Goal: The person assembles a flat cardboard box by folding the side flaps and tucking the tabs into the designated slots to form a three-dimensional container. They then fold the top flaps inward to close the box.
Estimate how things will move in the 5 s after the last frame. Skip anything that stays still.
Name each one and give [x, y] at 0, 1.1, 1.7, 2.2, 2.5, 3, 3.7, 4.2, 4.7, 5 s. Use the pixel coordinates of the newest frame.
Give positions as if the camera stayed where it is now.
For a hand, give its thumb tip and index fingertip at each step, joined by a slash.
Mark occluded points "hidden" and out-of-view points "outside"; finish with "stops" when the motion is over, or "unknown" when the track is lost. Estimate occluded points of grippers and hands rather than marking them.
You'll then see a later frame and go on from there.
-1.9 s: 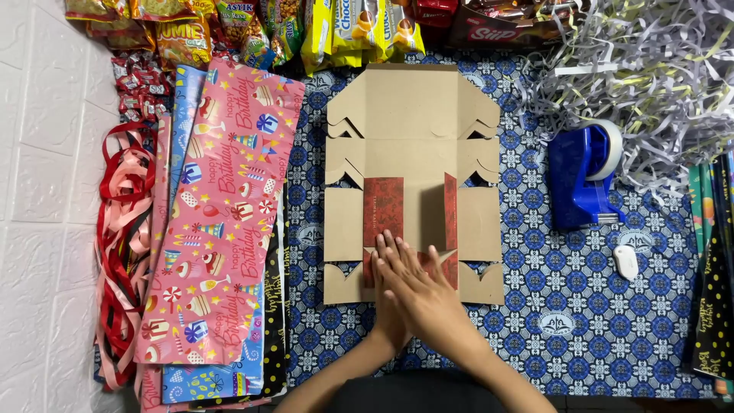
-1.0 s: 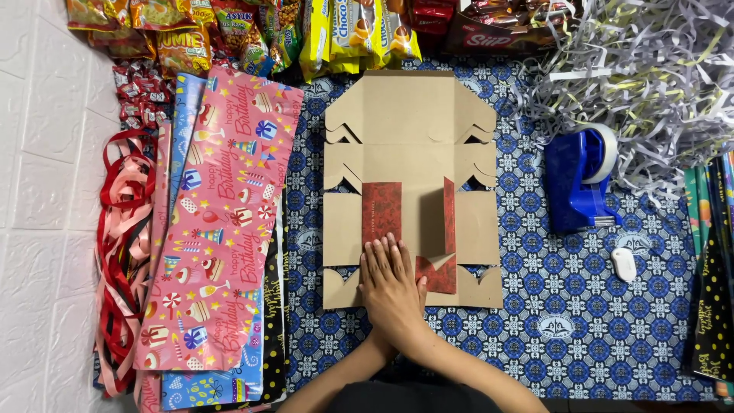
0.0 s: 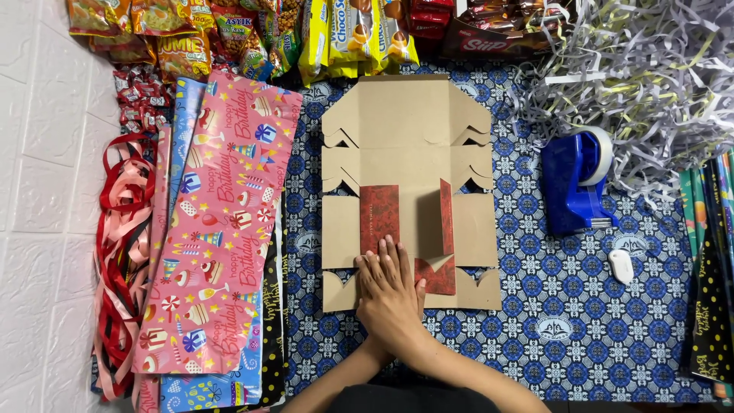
brown cardboard box with red printed exterior: [408, 196] [407, 196] [405, 198] [404, 198] [404, 197] [406, 205] [405, 216] stops
small white oval cutter: [620, 266] [620, 266] [612, 264] [573, 275] stops
left hand: [417, 282]/[384, 249] [425, 277]/[397, 242] [421, 283]/[397, 245] [370, 260]/[349, 230] [372, 261]/[357, 238] [368, 272]/[363, 250] [319, 222]/[311, 201] [335, 219]/[321, 198] [370, 222]/[363, 191] [402, 226]/[389, 197]

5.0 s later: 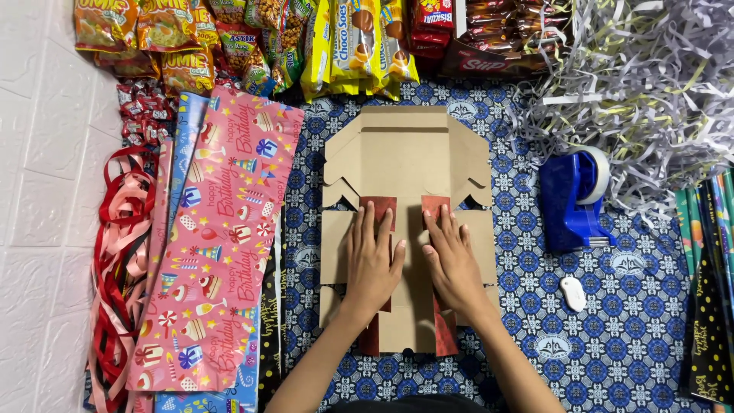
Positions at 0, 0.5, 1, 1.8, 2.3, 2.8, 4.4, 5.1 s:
left hand: [402, 243]/[390, 213] [409, 244]/[396, 212] [421, 250]/[418, 212] [418, 252]/[415, 214] [419, 250]/[415, 213] [418, 251]/[415, 214] [419, 249]/[414, 214] [421, 242]/[409, 205]
right hand: [425, 247]/[424, 215] [410, 248]/[419, 215] [413, 249]/[421, 217] [425, 237]/[437, 209] [423, 233]/[440, 205] [419, 244]/[438, 219] [423, 240]/[413, 202] [381, 247]/[374, 214]

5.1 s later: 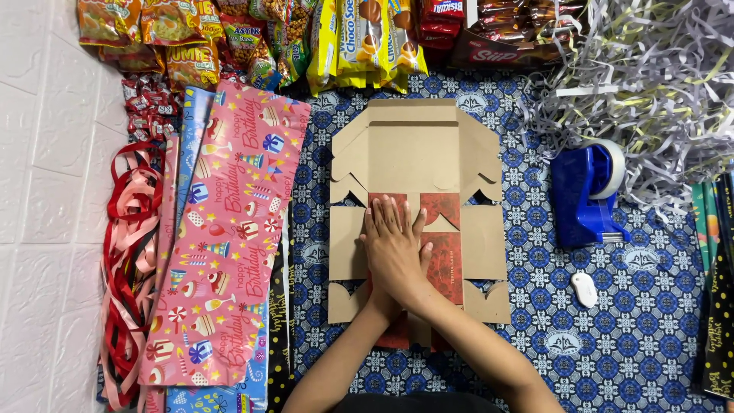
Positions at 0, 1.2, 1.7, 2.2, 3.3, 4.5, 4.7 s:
left hand: [430, 237]/[418, 201] [355, 192]/[352, 172] [341, 182]/[332, 167] [381, 187]/[369, 158] [426, 200]/[408, 165] [427, 204]/[428, 173] [427, 203]/[426, 173]
right hand: [391, 245]/[384, 211] [518, 161]/[503, 152] [501, 180]/[503, 163] [455, 184]/[453, 157] [414, 201]/[431, 166] [431, 172]/[447, 152] [430, 162]/[448, 144]

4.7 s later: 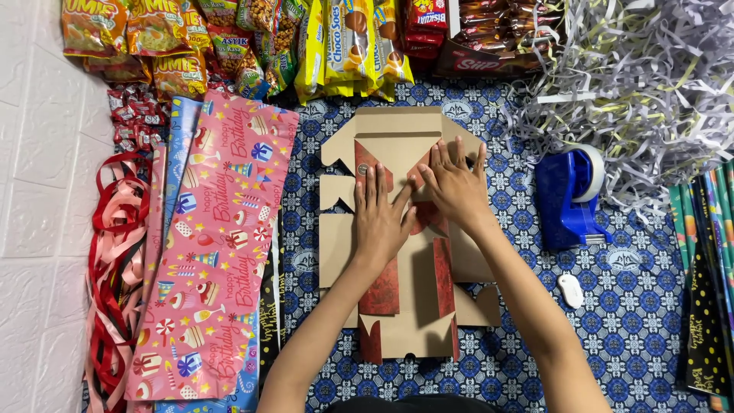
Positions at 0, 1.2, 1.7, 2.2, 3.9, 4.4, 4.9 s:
left hand: [414, 209]/[413, 179] [413, 208]/[413, 177] [415, 208]/[412, 176] [416, 206]/[412, 176] [411, 215]/[399, 179] stops
right hand: [416, 168]/[434, 151] [413, 184]/[433, 161] [416, 199]/[432, 178] [417, 203]/[429, 190] [371, 172]/[364, 145] [346, 162]/[355, 142] [414, 173]/[395, 137]

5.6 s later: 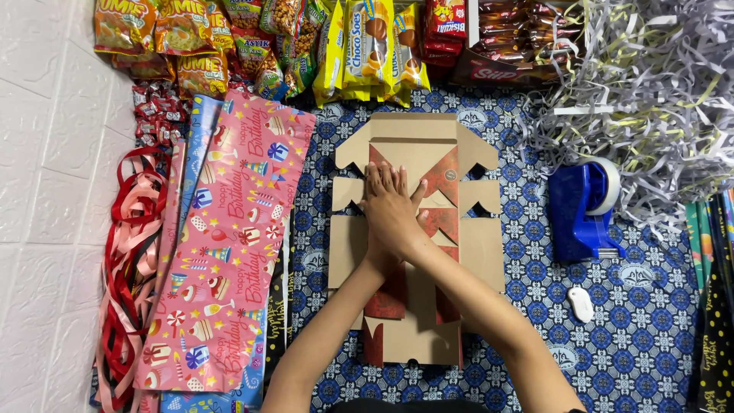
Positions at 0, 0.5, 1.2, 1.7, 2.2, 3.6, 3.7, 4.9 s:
left hand: [419, 203]/[412, 167] [419, 214]/[408, 182] [417, 206]/[406, 179] [391, 186]/[391, 176] [414, 164]/[405, 142] [405, 182]/[405, 157] [405, 182]/[405, 156] [411, 176]/[392, 152]
right hand: [418, 219]/[419, 183] [359, 229]/[349, 208] [424, 163]/[423, 157] [469, 175]/[464, 172] [439, 158]/[438, 139] [429, 172]/[416, 158] [429, 171]/[416, 158] [435, 177]/[428, 156]

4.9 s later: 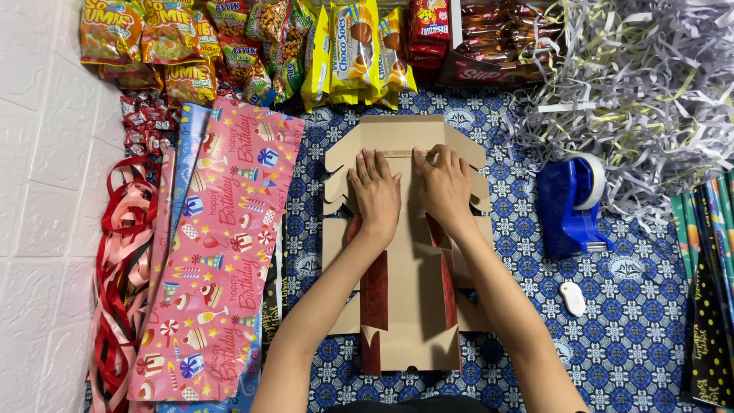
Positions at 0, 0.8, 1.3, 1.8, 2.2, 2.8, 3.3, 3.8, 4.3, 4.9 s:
brown cardboard box with red printed exterior: [406, 249] [407, 249] [406, 250] [403, 256] [404, 257] [399, 225] [396, 224] stops
left hand: [400, 176]/[382, 153] [399, 177]/[370, 154] [399, 175]/[371, 154] [406, 252]/[409, 231] [363, 282]/[373, 266] [334, 246]/[341, 223] [383, 324]/[384, 308] [345, 334]/[358, 302] [354, 304]/[354, 294] [353, 257]/[362, 248]
right hand: [425, 176]/[417, 155] [434, 176]/[428, 151] [435, 172]/[431, 150] [426, 251]/[414, 240] [454, 274]/[442, 263] [475, 247]/[459, 235] [422, 332]/[410, 311] [445, 334]/[429, 300] [460, 288]/[456, 285] [440, 269]/[432, 258]

